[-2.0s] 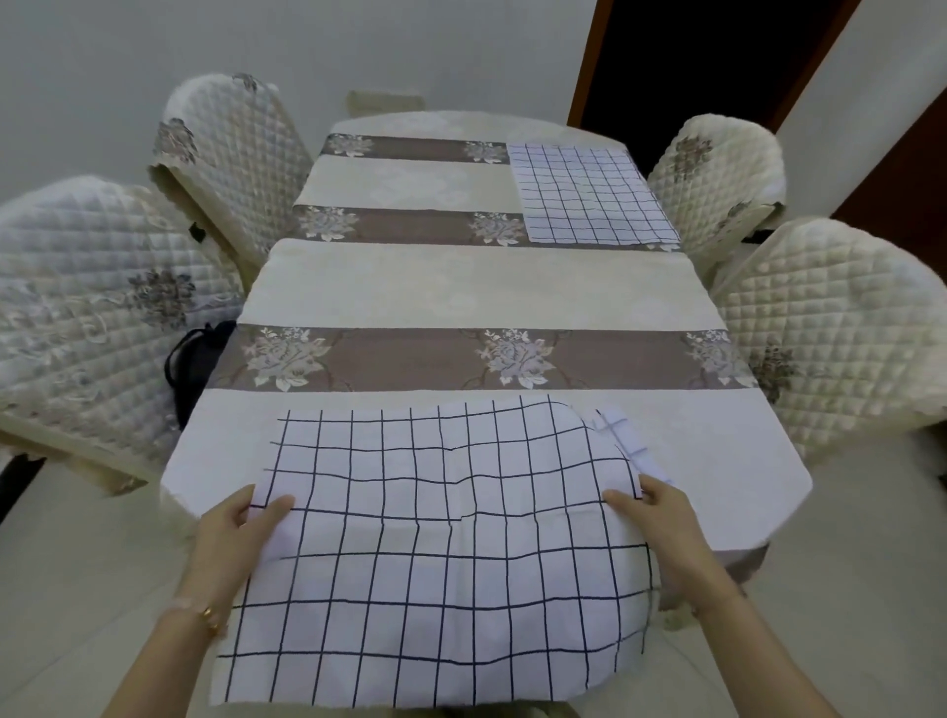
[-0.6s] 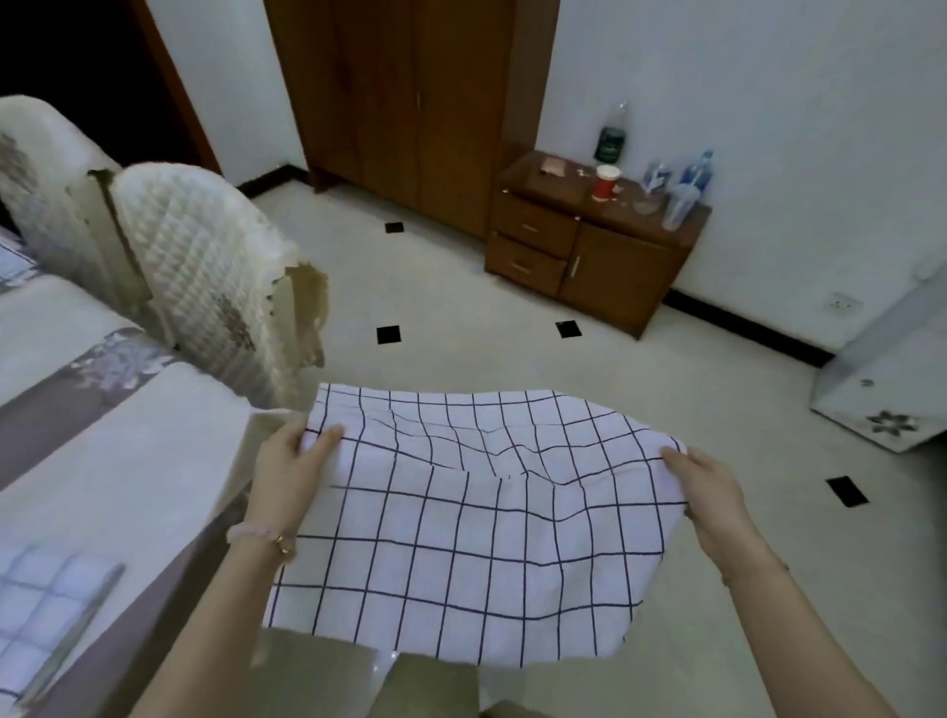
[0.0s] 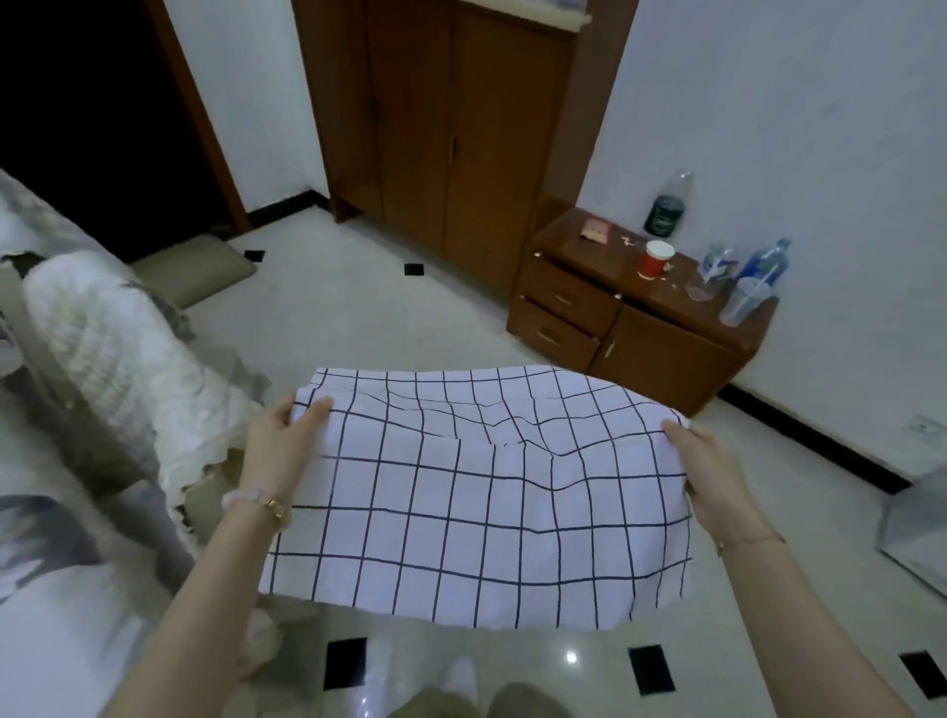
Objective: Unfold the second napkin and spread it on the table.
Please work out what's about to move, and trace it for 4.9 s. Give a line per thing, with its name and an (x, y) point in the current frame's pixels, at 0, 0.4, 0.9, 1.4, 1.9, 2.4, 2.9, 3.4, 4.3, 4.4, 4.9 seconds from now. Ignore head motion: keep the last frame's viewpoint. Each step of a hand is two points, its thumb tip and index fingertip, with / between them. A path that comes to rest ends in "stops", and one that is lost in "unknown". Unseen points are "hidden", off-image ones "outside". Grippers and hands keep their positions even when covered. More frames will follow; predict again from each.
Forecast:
white napkin with black grid: (488, 477) (381, 330) (146, 249) outside outside outside outside outside outside outside outside
left hand: (331, 393)/(333, 404) (221, 301)/(226, 312) outside outside outside outside outside outside outside outside outside
right hand: (662, 423)/(649, 424) (508, 269)/(498, 274) (204, 134)/(198, 140) outside outside outside outside outside outside outside outside

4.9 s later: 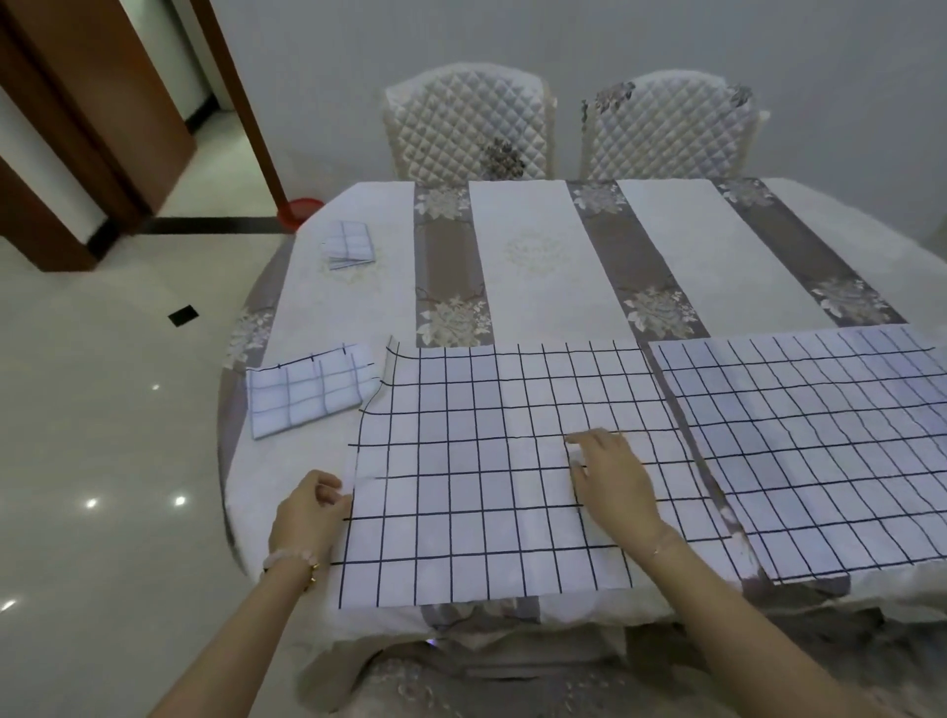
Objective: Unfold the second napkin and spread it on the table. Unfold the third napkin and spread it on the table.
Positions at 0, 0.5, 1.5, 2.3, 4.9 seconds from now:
white napkin with black grid: (530, 459) (512, 448) stops
white napkin with black grid: (311, 389) (313, 384) (281, 343) stops
left hand: (349, 496)/(342, 489) (294, 444)/(286, 421) (289, 388)/(288, 380) (391, 542)/(386, 477) unknown
right hand: (586, 463)/(578, 437) (472, 478)/(462, 460) (475, 469)/(462, 449) (650, 543)/(667, 501) unknown

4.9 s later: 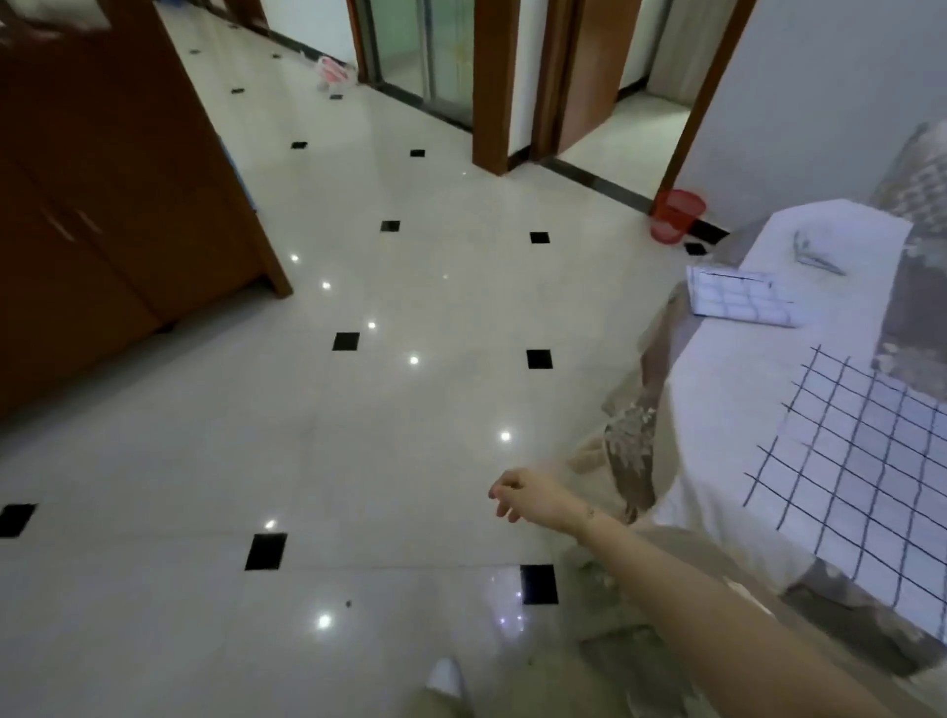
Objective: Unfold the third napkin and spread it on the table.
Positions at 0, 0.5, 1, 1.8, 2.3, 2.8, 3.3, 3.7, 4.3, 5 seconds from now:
white napkin with black grid: (738, 296) (738, 296) (738, 296) (738, 296) (738, 296) (738, 296) (726, 312) (757, 267) (799, 226) (805, 230)

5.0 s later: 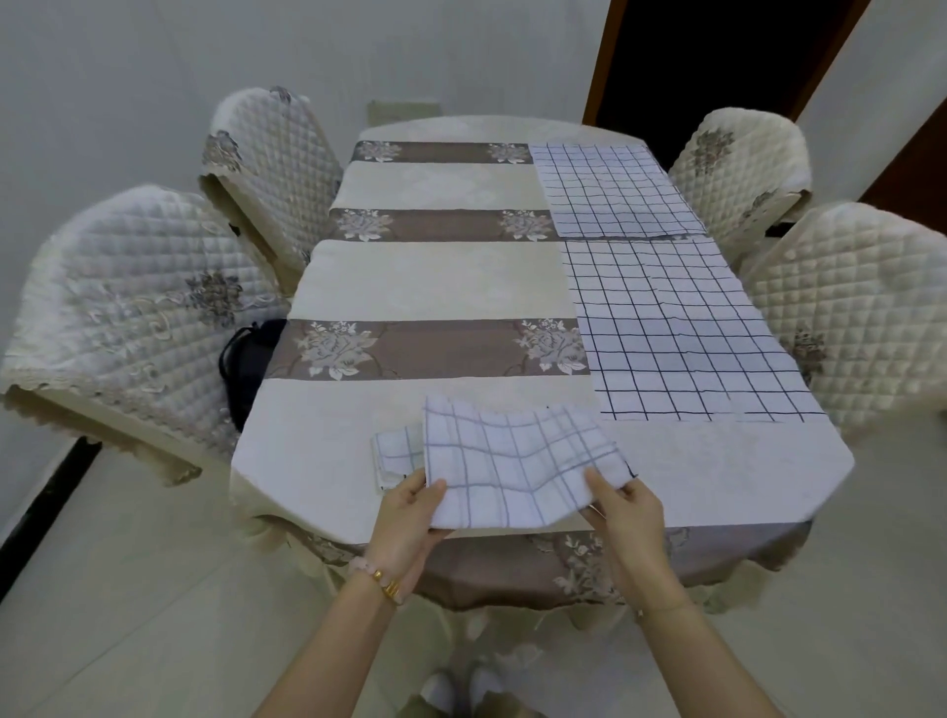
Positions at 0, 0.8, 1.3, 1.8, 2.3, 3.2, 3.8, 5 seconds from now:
white napkin with black grid: (518, 466) (546, 508) (541, 488) (514, 449) (502, 459) (469, 498) (469, 461) (467, 513)
left hand: (447, 480)/(461, 464) (476, 498)/(484, 500) (504, 481)/(510, 487) (405, 444)/(415, 437) (487, 519)/(479, 502) (381, 492)/(382, 492) (542, 476)/(533, 464) (284, 494)/(308, 487)
right hand: (589, 473)/(586, 469) (602, 481)/(622, 449) (518, 491)/(511, 482) (603, 500)/(604, 492) (573, 562)/(575, 548) (550, 480)/(543, 488) (520, 470)/(521, 488) (606, 474)/(607, 478)

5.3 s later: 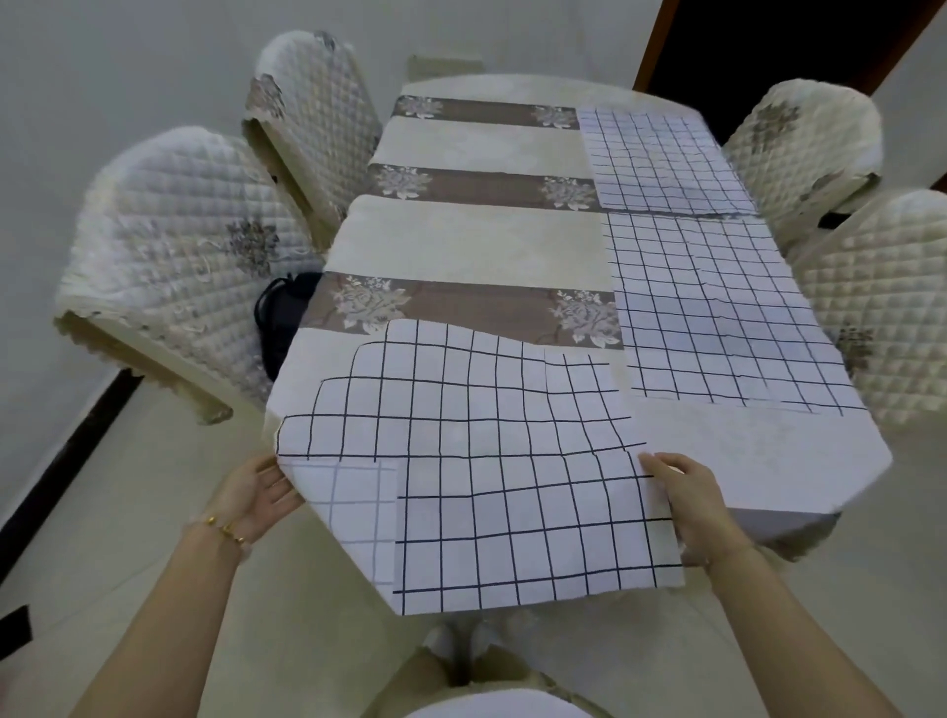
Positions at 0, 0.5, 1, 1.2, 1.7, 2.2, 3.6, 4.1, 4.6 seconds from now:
white napkin with black grid: (481, 466) (476, 470) (386, 469) (301, 506) (25, 703) outside outside (143, 37) (267, 14)
left hand: (287, 454)/(303, 453) (301, 466)/(298, 463) (128, 516)/(147, 499) outside/(12, 588) outside outside outside (87, 7)/(85, 7) outside
right hand: (636, 457)/(640, 461) (629, 460)/(629, 466) (572, 368)/(566, 378) (479, 361)/(468, 374) (199, 485)/(202, 498) (8, 415)/(6, 430) (107, 134)/(113, 141) (218, 34)/(213, 38) (305, 10)/(305, 23)

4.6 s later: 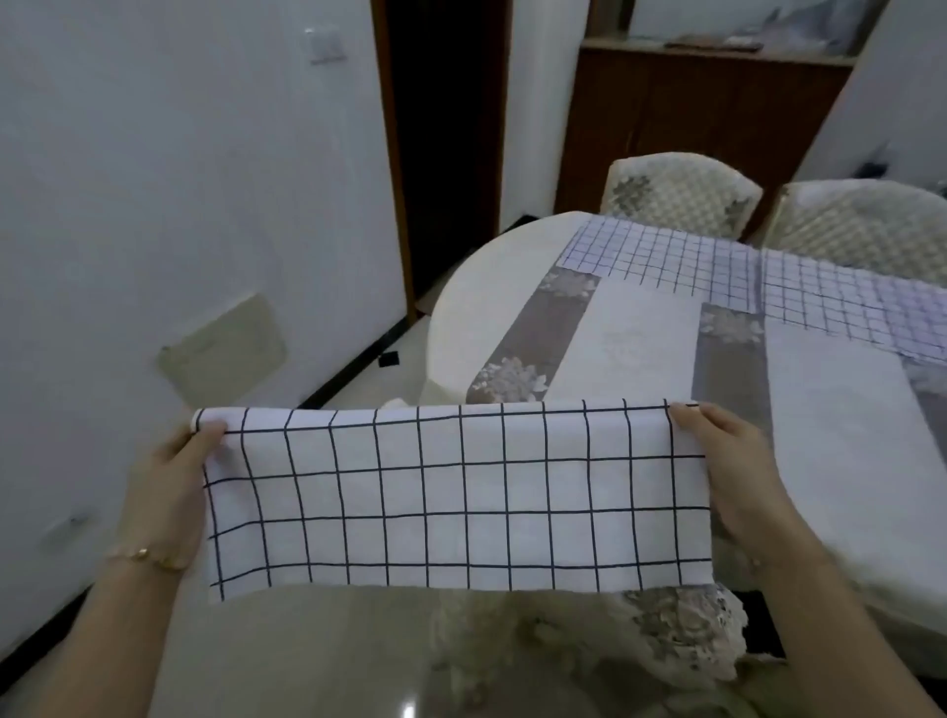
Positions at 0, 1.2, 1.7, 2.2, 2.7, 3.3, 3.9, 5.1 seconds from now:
white napkin with black grid: (459, 489) (591, 398) (601, 358) (589, 395) (581, 413) (588, 390) (602, 401) (601, 396)
left hand: (222, 424)/(237, 425) (499, 340)/(497, 338) (518, 300)/(516, 294) (487, 346)/(479, 345) (495, 333)/(490, 341) (515, 303)/(518, 303) (518, 315)/(514, 320) (548, 356)/(545, 346)
right hand: (669, 403)/(655, 420) (729, 414)/(723, 417) (750, 370)/(744, 369) (734, 420)/(727, 427) (720, 410)/(716, 429) (729, 372)/(726, 372) (732, 378)/(734, 386) (702, 456)/(704, 440)

